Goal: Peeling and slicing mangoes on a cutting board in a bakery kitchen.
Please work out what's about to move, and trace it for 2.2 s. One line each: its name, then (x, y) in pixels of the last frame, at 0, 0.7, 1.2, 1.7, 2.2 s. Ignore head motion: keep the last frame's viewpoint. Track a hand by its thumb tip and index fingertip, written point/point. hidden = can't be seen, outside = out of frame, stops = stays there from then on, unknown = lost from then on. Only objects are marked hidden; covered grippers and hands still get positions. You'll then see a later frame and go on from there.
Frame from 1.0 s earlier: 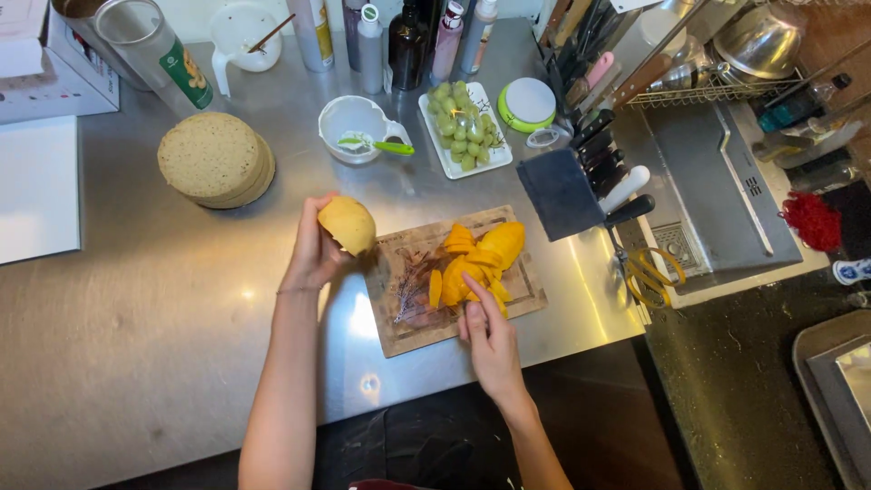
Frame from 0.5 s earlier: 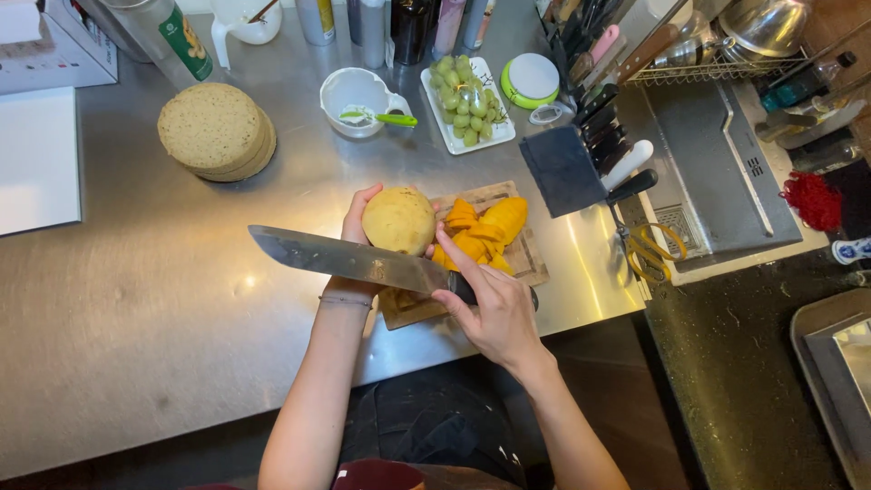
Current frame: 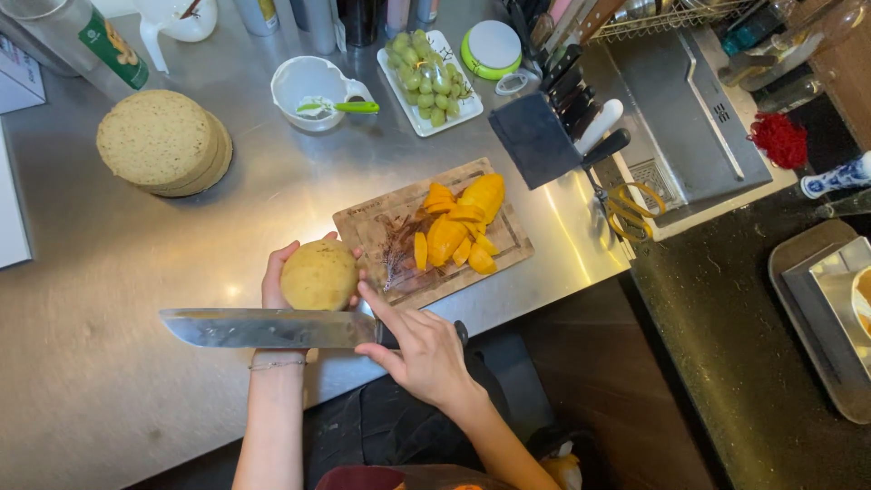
whole yellow mango: (320, 275) (359, 230) (356, 230) (378, 213) (627, 121)
large black-handled kitchen knife: (313, 329) (352, 283) (333, 284) (395, 257) (625, 164)
left hand: (292, 244)/(335, 230) (329, 193)/(387, 203) (323, 197)/(361, 189) (337, 186)/(376, 168) (612, 72)/(654, 67)
right hand: (355, 354)/(366, 281) (396, 309)/(404, 238) (382, 310)/(387, 236) (437, 286)/(450, 218) (668, 210)/(725, 135)

